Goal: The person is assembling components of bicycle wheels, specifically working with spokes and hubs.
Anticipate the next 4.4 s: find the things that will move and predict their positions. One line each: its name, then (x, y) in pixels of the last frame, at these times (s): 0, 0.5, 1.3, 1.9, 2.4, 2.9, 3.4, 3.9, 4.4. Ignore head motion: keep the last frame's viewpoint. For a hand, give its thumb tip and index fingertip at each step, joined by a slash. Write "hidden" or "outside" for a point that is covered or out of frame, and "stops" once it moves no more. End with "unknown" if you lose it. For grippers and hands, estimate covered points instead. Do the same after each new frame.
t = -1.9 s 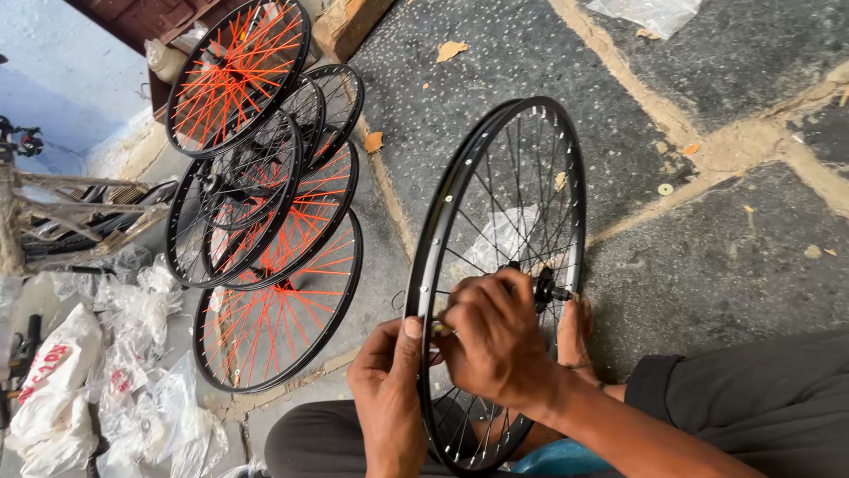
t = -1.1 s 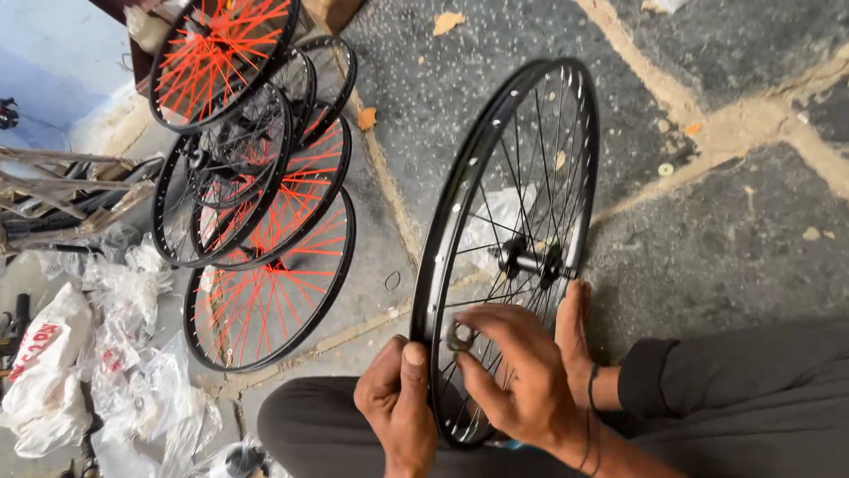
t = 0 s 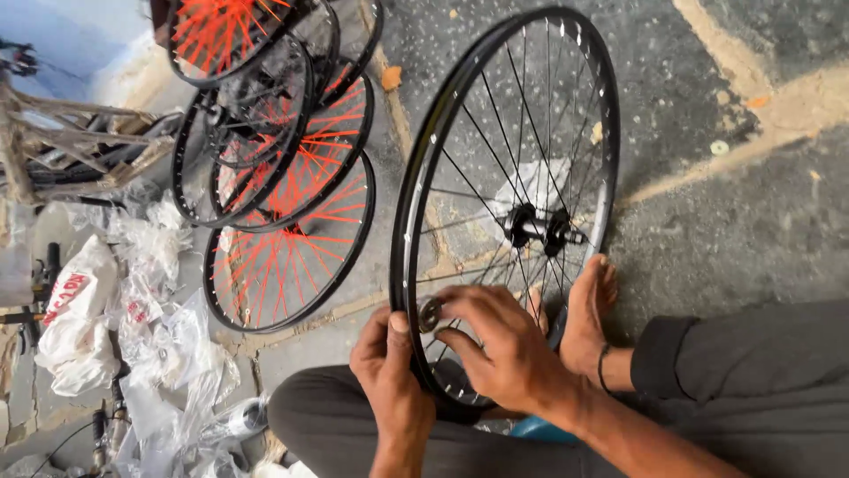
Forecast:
small round metal spoke wrench: (430, 313) (424, 305) (433, 317) (439, 320) (437, 319) (437, 314) (493, 304) (461, 321) (426, 336)
left hand: (398, 318)/(414, 314) (398, 317)/(415, 307) (403, 318)/(417, 323) (413, 319)/(430, 316) (410, 321)/(428, 312) (404, 320)/(424, 331) (401, 317)/(419, 301) (419, 331)/(405, 297) (396, 328)/(405, 313)
right hand: (442, 335)/(446, 313) (429, 341)/(440, 325) (435, 325)/(449, 314) (445, 338)/(441, 301) (447, 337)/(443, 301) (441, 329)/(441, 301) (492, 324)/(505, 286) (448, 345)/(449, 304) (450, 354)/(440, 337)

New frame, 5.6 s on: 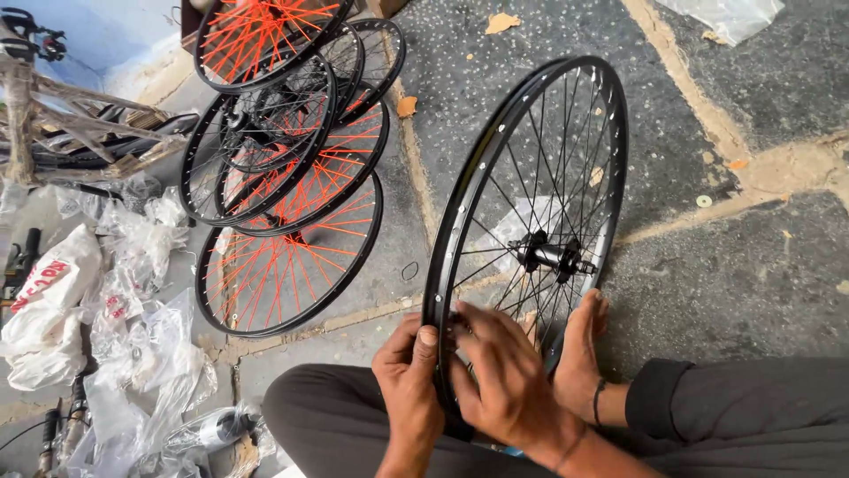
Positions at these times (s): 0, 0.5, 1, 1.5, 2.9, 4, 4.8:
small round metal spoke wrench: (455, 325) (454, 321) (453, 306) (424, 317) (432, 307) (438, 305) (474, 290)
left hand: (432, 329)/(443, 326) (429, 323)/(439, 333) (393, 284)/(408, 298) (388, 316)/(409, 331) (405, 309)/(430, 304) (408, 310)/(419, 307) (418, 303)/(423, 323)
right hand: (449, 350)/(458, 324) (459, 335)/(466, 318) (459, 325)/(459, 315) (440, 325)/(420, 305) (446, 323)/(446, 310) (436, 330)/(424, 294) (468, 308)/(476, 277)

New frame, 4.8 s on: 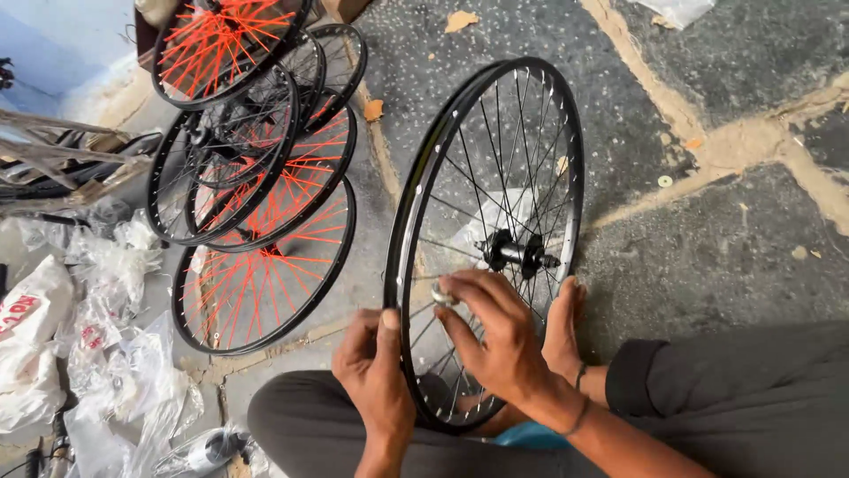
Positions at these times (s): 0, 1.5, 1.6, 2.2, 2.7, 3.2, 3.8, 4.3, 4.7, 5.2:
small round metal spoke wrench: (443, 295) (440, 308) (443, 310) (423, 323) (413, 314) (427, 313) (424, 304) (442, 307) (440, 306) (456, 319)
left hand: (390, 313)/(398, 332) (413, 311)/(426, 324) (405, 299)/(426, 319) (393, 319)/(403, 328) (385, 314)/(394, 324) (396, 313)/(402, 307) (400, 309)/(420, 311) (410, 304)/(417, 308) (410, 309)/(413, 302) (391, 338)/(401, 368)
right hand: (440, 313)/(443, 282) (434, 323)/(445, 298) (434, 339)/(442, 313) (429, 348)/(405, 315) (427, 334)/(417, 313) (431, 321)/(434, 298) (424, 339)/(426, 285) (430, 312)/(445, 297) (432, 325)/(428, 291) (457, 338)/(460, 304)

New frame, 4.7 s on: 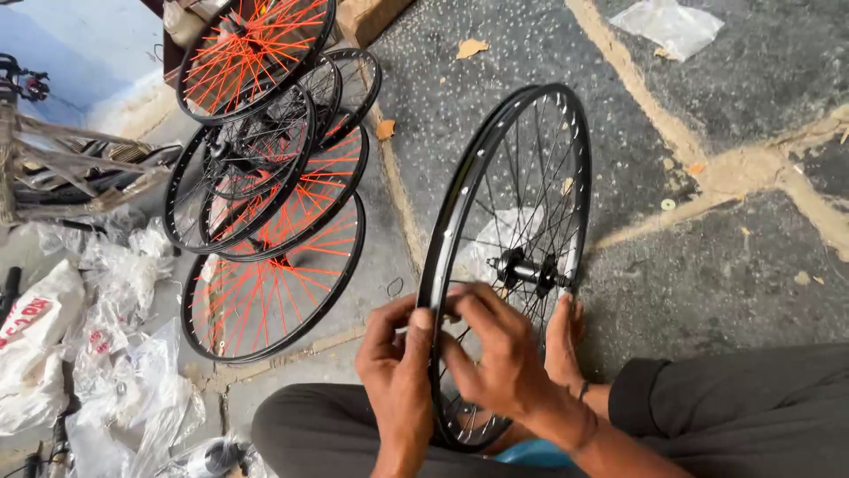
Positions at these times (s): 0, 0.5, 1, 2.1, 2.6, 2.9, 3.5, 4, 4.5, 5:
small round metal spoke wrench: (451, 312) (465, 326) (448, 337) (441, 302) (430, 309) (439, 305) (439, 307) (428, 315) (473, 285) (435, 324)
left hand: (420, 314)/(423, 307) (400, 341)/(407, 373) (420, 333)/(438, 337) (398, 316)/(414, 338) (405, 311)/(421, 310) (405, 313)/(408, 301) (412, 311)/(426, 318) (401, 309)/(405, 309) (403, 269)/(417, 309) (407, 321)/(418, 325)
right hand: (442, 330)/(440, 297) (465, 345)/(469, 312) (443, 364)/(449, 345) (455, 331)/(440, 290) (424, 345)/(433, 317) (442, 336)/(436, 293) (434, 326)/(440, 306) (432, 338)/(415, 299) (467, 302)/(485, 275) (437, 342)/(424, 317)

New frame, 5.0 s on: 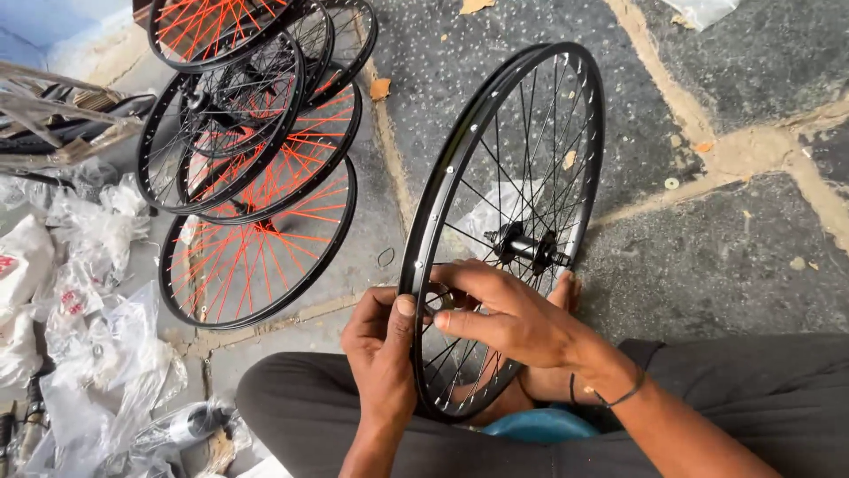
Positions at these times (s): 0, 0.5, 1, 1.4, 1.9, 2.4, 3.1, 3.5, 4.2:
black bicycle wheel with black spokes: (507, 236) (513, 234) (514, 235) (520, 236) (514, 229) (525, 220) (529, 212) (516, 211) (517, 223)
small round metal spoke wrench: (436, 303) (439, 292) (470, 277) (453, 288) (459, 274) (450, 304) (453, 294) (473, 275) (445, 308)
left hand: (407, 299)/(417, 304) (412, 303)/(424, 299) (415, 289)/(421, 274) (421, 287)/(429, 290) (415, 278)/(422, 312) (418, 310)/(425, 302) (425, 296)/(441, 292) (409, 281)/(427, 308) (414, 303)/(427, 318)
right hand: (439, 322)/(425, 295) (438, 315)/(445, 288) (463, 298)/(470, 262) (455, 286)/(460, 280) (454, 294)/(464, 261) (444, 324)/(455, 307) (446, 323)/(454, 295) (470, 301)/(475, 270) (435, 337)/(429, 306)

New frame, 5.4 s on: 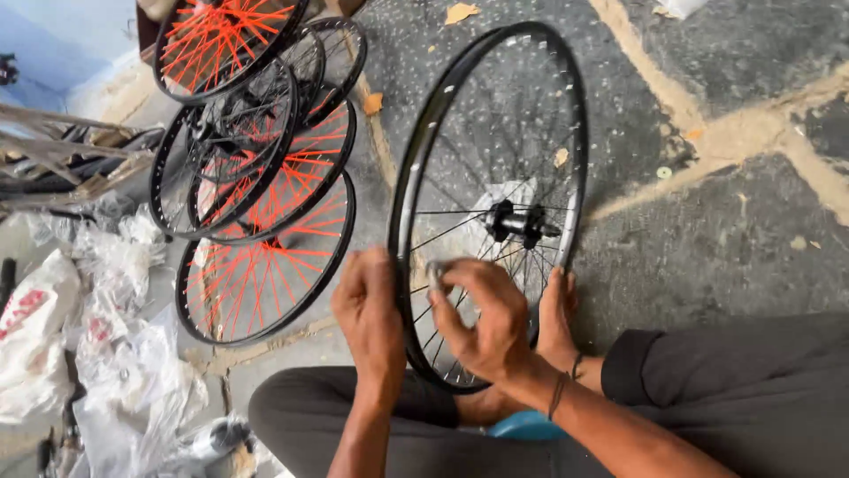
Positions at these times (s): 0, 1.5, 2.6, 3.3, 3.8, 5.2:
black bicycle wheel with black spokes: (495, 214) (480, 219) (497, 230) (491, 220) (496, 226) (493, 235)
small round metal spoke wrench: (438, 276) (409, 259) (431, 298) (427, 287) (432, 295) (426, 312)
left hand: (376, 252)/(382, 290) (376, 262)/(394, 271) (403, 294)/(413, 291) (391, 293)/(399, 318) (408, 299)/(414, 299) (395, 307)/(406, 315)
right hand: (437, 294)/(443, 278) (404, 282)/(408, 257) (441, 287)/(442, 286) (430, 308)/(424, 271) (428, 318)/(429, 294) (439, 344)/(425, 289)

